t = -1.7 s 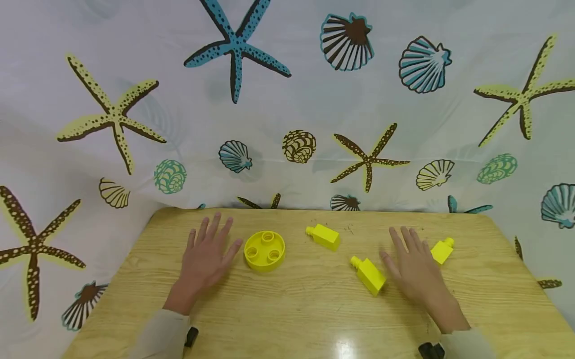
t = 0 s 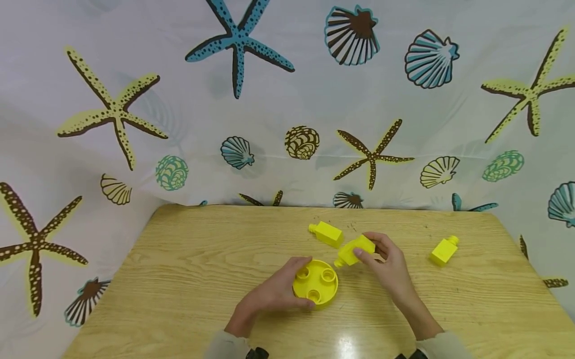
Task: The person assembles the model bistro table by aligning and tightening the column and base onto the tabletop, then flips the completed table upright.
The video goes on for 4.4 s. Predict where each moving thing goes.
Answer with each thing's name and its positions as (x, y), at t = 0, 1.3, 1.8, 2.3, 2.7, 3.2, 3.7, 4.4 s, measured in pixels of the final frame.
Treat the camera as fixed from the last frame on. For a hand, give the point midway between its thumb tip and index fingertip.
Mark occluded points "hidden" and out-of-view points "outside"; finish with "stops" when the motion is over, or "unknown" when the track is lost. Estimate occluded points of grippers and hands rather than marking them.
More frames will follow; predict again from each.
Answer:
yellow square leg with threaded tip: (356, 250) (335, 268) (332, 274) (333, 275) (332, 277) (332, 276) (331, 279) (327, 280)
right hand: (337, 235) (320, 250) (316, 258) (318, 261) (313, 261) (315, 259) (317, 262) (308, 265)

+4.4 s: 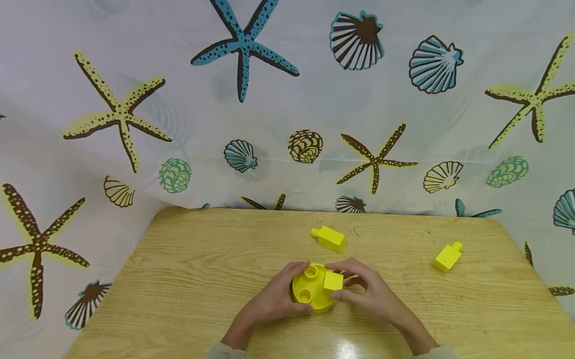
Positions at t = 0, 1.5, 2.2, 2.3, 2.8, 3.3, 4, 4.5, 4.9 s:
right hand: (310, 269) (305, 268) (305, 263) (303, 261) (310, 258) (315, 261) (323, 271) (314, 270) (314, 269)

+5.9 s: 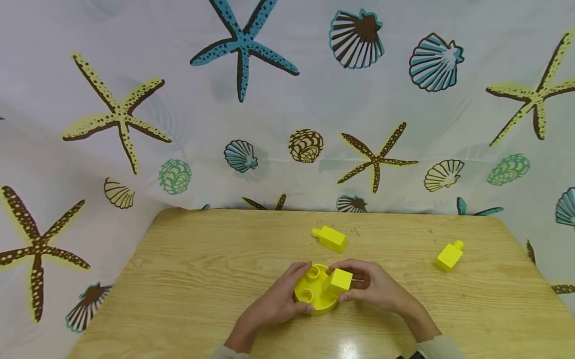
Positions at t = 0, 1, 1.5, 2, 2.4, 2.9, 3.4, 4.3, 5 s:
round yellow tabletop with three sockets: (316, 287) (317, 282) (320, 273) stops
yellow square leg with threaded tip: (338, 284) (336, 284) (322, 282) (313, 275) (310, 271) stops
yellow square leg with threaded tip: (331, 238) (330, 237) (334, 237) (350, 235) (354, 246) (354, 252) (346, 262) (342, 269) (344, 271)
left hand: (298, 272) (324, 271) (309, 266) (302, 261) (294, 257) stops
right hand: (315, 271) (320, 233) (322, 234) (333, 226) (336, 233) (335, 238) (327, 248) (322, 251) (328, 255)

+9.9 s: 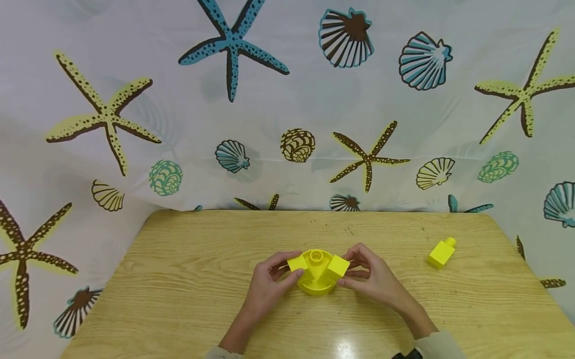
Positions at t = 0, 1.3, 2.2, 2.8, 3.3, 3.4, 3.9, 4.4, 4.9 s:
yellow square leg with threaded tip: (301, 268) (301, 268) (300, 267) (300, 267) (299, 265) (299, 265) (294, 259) (293, 250) (299, 243)
yellow square leg with threaded tip: (334, 270) (334, 270) (335, 271) (335, 271) (335, 272) (334, 272) (324, 277) (315, 276) (305, 275)
yellow square leg with threaded tip: (442, 252) (442, 252) (442, 252) (442, 252) (442, 252) (442, 252) (440, 254) (440, 254) (425, 248)
left hand: (286, 253) (286, 254) (293, 253) (322, 261) (322, 258) (321, 258) (311, 263) (302, 262) (297, 263)
right hand: (321, 261) (312, 261) (329, 247) (371, 239) (394, 247) (397, 248) (403, 249) (401, 247) (391, 240)

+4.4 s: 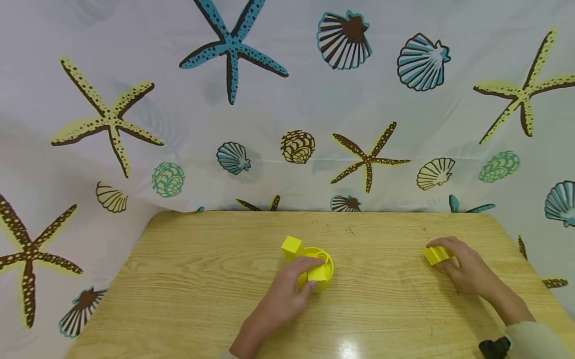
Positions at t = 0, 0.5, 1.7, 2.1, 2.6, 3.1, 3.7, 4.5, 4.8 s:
yellow square leg with threaded tip: (294, 250) (299, 244) (312, 244) stops
yellow square leg with threaded tip: (315, 276) (305, 275) (299, 269) stops
yellow square leg with threaded tip: (439, 254) (424, 248) (374, 251) (363, 251) (346, 254) (337, 261) (333, 262) (332, 264) (329, 265)
left hand: (303, 263) (298, 264) (283, 254) stops
right hand: (402, 247) (391, 241) (350, 238) (345, 240) (333, 243) (324, 247) (320, 250) (318, 253) (315, 253)

